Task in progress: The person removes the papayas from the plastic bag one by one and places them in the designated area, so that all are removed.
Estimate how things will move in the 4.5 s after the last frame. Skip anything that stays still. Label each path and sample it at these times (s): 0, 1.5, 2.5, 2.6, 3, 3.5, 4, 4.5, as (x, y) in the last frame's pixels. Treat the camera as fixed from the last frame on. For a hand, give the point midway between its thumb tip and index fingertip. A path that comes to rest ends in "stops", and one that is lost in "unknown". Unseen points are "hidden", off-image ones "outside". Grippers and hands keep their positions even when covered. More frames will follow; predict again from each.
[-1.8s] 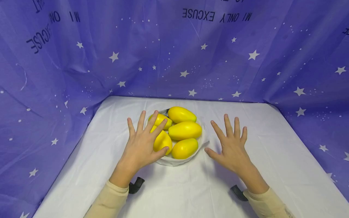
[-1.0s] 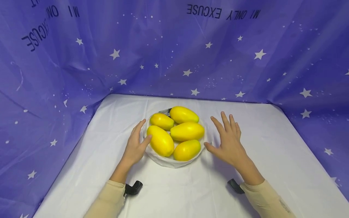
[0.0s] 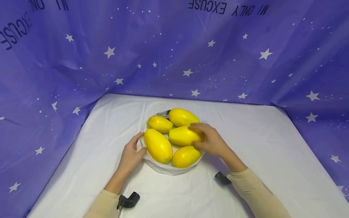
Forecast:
long yellow papaya: (187, 136) (196, 127) (220, 117) (222, 118) (226, 120) stops
right hand: (190, 136) (200, 127) (223, 117) (225, 117) (229, 119) (228, 119) (228, 118) (223, 111)

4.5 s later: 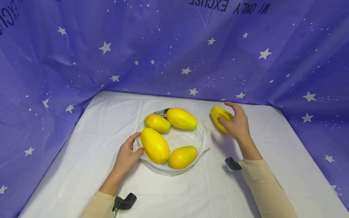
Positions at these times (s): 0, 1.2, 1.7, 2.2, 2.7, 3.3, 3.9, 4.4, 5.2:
yellow papaya with a green tip: (182, 119) (182, 119) (180, 119) (181, 120) (185, 118) (195, 114) (212, 108) (228, 104) (248, 116)
right hand: (222, 111) (182, 114) (179, 118) (180, 120) (185, 118) (195, 115) (214, 108) (230, 105) (250, 113)

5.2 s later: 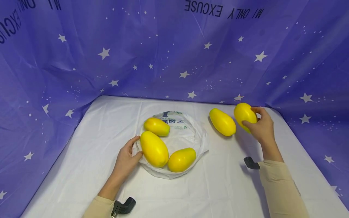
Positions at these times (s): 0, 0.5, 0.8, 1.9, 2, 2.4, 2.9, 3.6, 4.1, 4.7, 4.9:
yellow papaya with a green tip: (246, 117) (246, 126) stops
short yellow papaya: (182, 160) (182, 160) (182, 160) (182, 160) (182, 160) (182, 160) (182, 160) (183, 160) (183, 160) (185, 155) (188, 152)
right hand: (248, 114) (248, 122) (249, 120) (209, 118) (206, 120) (196, 130) (186, 145) (182, 158) (182, 161) (186, 157) (189, 153)

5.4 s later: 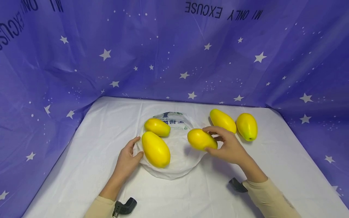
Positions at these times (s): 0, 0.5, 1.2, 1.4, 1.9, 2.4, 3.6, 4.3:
short yellow papaya: (202, 140) (227, 126) (246, 122) (250, 121) (260, 121) (266, 125) (268, 136) (267, 136)
right hand: (205, 141) (229, 126) (250, 120) (254, 120) (264, 120) (271, 122) (272, 132) (253, 121)

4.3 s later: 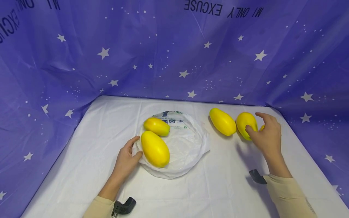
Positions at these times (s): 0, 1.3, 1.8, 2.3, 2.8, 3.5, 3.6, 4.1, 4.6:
large yellow papaya: (155, 149) (155, 149) (155, 149) (155, 149) (155, 149) (155, 150) (155, 150) (158, 151) (166, 149)
right hand: (253, 120) (193, 128) (175, 138) (160, 149) (154, 154) (154, 156) (155, 156) (161, 154) (170, 152)

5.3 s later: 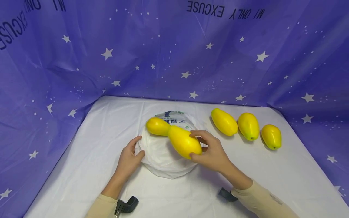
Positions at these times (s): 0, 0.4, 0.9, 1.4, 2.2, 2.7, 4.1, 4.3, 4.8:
large yellow papaya: (185, 142) (197, 140) (209, 141) (219, 142) (232, 149) (238, 152) (236, 156) (235, 159) (235, 159)
right hand: (190, 146) (203, 143) (215, 143) (225, 145) (236, 152) (241, 154) (239, 151) (237, 150) (228, 137)

